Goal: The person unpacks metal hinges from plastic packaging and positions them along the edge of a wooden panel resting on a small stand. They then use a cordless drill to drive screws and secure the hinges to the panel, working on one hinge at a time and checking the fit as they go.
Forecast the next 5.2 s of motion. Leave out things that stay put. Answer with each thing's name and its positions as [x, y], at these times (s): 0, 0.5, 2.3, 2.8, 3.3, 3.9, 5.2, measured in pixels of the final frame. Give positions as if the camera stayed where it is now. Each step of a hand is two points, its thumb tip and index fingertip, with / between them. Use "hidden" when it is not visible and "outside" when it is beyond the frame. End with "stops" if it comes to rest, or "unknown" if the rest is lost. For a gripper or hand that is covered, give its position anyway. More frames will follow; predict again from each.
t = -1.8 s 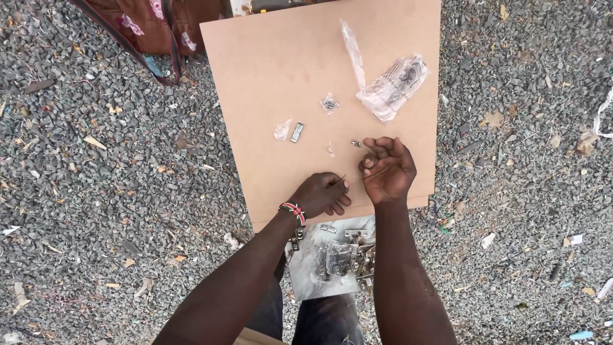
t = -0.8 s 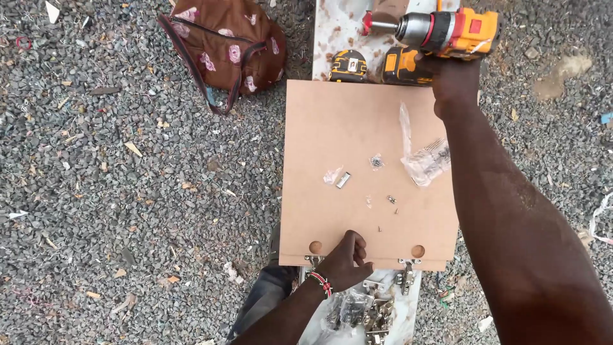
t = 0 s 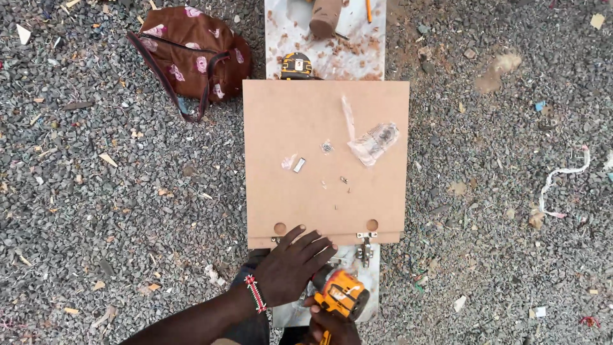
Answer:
orange cordless drill: [340, 293] outside hidden hidden [304, 314] [366, 307] outside
thin screwdriver bit: [342, 36] [342, 36] [342, 36] [354, 50] [367, 67] [342, 228] hidden
left hand: [314, 273]/[334, 249] outside [310, 46]/[313, 44] [333, 38]/[335, 29] [368, 70]/[364, 62] [347, 234]/[354, 242] outside
right hand: [312, 306]/[304, 302] outside unknown

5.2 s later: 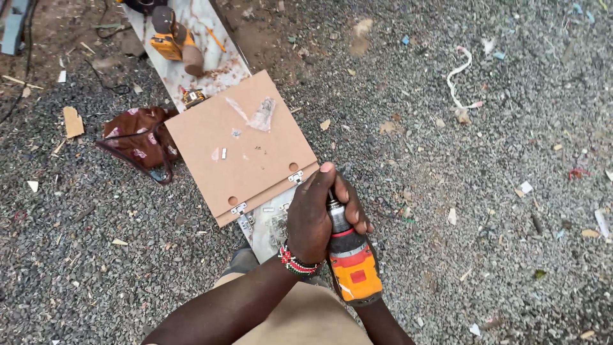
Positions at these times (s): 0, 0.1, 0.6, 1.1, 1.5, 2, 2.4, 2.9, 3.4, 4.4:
orange cordless drill: [352, 264] [352, 262] [350, 243] [351, 234] [357, 247] [369, 238] [372, 205] [353, 223] [330, 232] [385, 216]
left hand: [328, 165]/[345, 200] [324, 157]/[343, 197] [304, 141]/[327, 183] [307, 130]/[330, 168] [345, 141]/[353, 146] [351, 151]/[362, 142] [305, 175]/[297, 130] [321, 227]/[323, 211] [296, 238]/[310, 220] [342, 219]/[364, 189]
right hand: [321, 231]/[325, 230] [334, 222]/[337, 221] [329, 210]/[329, 207] [336, 209]/[333, 206] [311, 228]/[305, 222] [321, 230]/[311, 235] [340, 223]/[333, 214] [330, 251]/[337, 250] [322, 244]/[328, 236] [345, 238]/[359, 235]

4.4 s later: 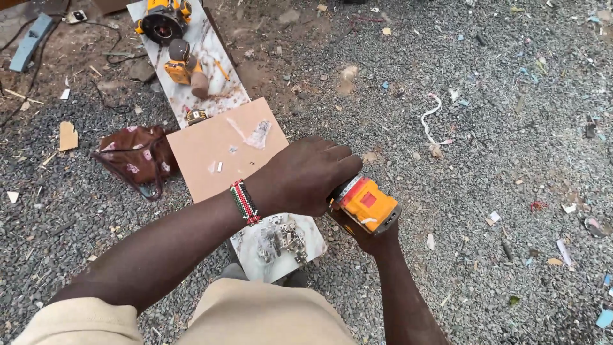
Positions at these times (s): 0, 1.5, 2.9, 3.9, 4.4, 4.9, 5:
orange cordless drill: [366, 204] [363, 208] [303, 216] [307, 223] [311, 212] [307, 198] [307, 198]
thin screwdriver bit: hidden hidden [278, 198] [283, 205] [294, 196] [291, 186] [291, 186]
small silver screw: hidden hidden hidden [278, 196] [292, 195] [290, 186] [289, 185]
left hand: [330, 201]/[349, 173] [312, 192]/[336, 179] [258, 189]/[261, 188] [274, 191]/[279, 193] [281, 204]/[270, 181] stops
right hand: [331, 229]/[344, 226] [339, 220]/[351, 217] [284, 223]/[283, 220] [290, 230]/[295, 241] [295, 220]/[298, 231] [294, 205]/[296, 219] [293, 205]/[295, 218]

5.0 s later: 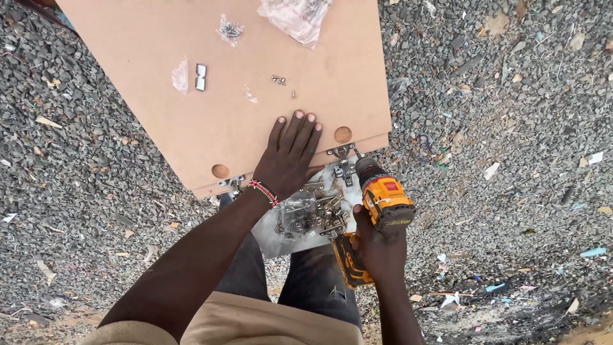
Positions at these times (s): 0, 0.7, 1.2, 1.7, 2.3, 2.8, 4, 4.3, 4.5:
orange cordless drill: [385, 198] [377, 195] [380, 193] [375, 190] [377, 189] [374, 188] [362, 232] [371, 232] [375, 231]
thin screwdriver bit: [357, 153] [356, 151] [357, 152] hidden hidden hidden [338, 177] stops
left hand: [326, 163]/[323, 126] [327, 163]/[324, 126] [327, 163]/[324, 126] [326, 163]/[324, 126] [326, 163]/[323, 127] [307, 117]/[291, 108] [331, 166]/[335, 164] [324, 160]/[336, 159] [326, 160]/[334, 163]
right hand: [355, 204]/[355, 237] [361, 204]/[364, 228] [360, 211]/[372, 217] [363, 211]/[379, 203] [365, 209]/[383, 192] [359, 210]/[372, 208] [337, 244]/[344, 239] [343, 250]/[352, 240] [347, 243]/[353, 245]

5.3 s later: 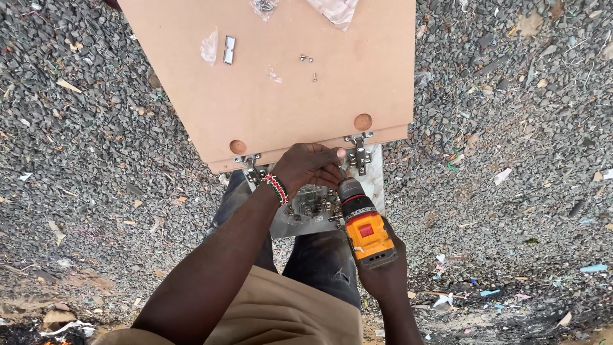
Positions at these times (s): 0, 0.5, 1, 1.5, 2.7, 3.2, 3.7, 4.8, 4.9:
orange cordless drill: [366, 231] [366, 195] [365, 190] [370, 185] [367, 183] [361, 182] [366, 219] [322, 257] [316, 256]
thin screwdriver bit: [343, 172] [353, 149] [351, 148] hidden hidden hidden hidden [284, 197] [279, 197]
small silver screw: [315, 77] [315, 77] [315, 77] [315, 77] [315, 77] [315, 77] hidden [262, 196] [256, 195]
small silver screw: [339, 165] [351, 143] hidden hidden hidden hidden hidden hidden hidden
left hand: [346, 152]/[343, 162] [349, 145]/[367, 143] [347, 148]/[365, 143] [351, 141]/[358, 142] [350, 143]/[362, 143] [328, 105]/[313, 102] [314, 85]/[307, 87] [262, 187]/[270, 184] [257, 184]/[264, 182]
right hand: [353, 235]/[364, 226] [347, 210]/[353, 215] [349, 206]/[353, 210] [354, 202]/[365, 198] [360, 203]/[369, 188] [359, 199]/[375, 185] [368, 244]/[361, 231] [296, 270]/[302, 263] [287, 265]/[300, 267]

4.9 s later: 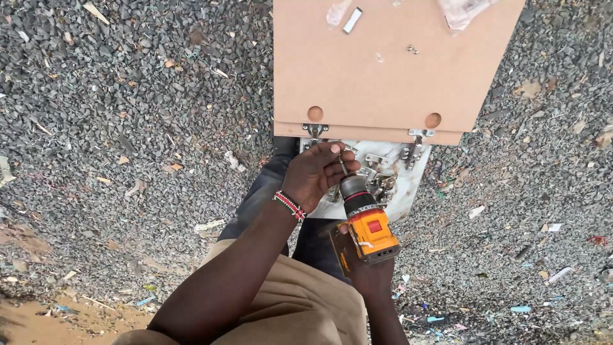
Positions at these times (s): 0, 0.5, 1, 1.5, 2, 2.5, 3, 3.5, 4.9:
orange cordless drill: [371, 228] [359, 220] [330, 187] [334, 176] [338, 171] [349, 166] [350, 167] [348, 164] [380, 223]
thin screwdriver bit: [344, 168] [336, 161] [326, 147] hidden hidden hidden hidden hidden hidden
small silver screw: [340, 156] [328, 147] [327, 142] hidden hidden hidden hidden hidden hidden
left hand: [339, 148]/[342, 148] [326, 141]/[328, 140] [325, 141]/[321, 137] [324, 138]/[318, 131] [326, 137]/[320, 131] [330, 138]/[324, 133] [339, 139]/[334, 136] [332, 126]/[330, 129] [413, 101]/[406, 103]
right hand: [341, 232]/[349, 237] [328, 236]/[332, 218] [319, 202]/[334, 190] [324, 188]/[337, 182] [321, 185]/[329, 185] [340, 182]/[350, 182] [341, 187]/[359, 187] [342, 185]/[354, 176] [356, 233]/[355, 230]

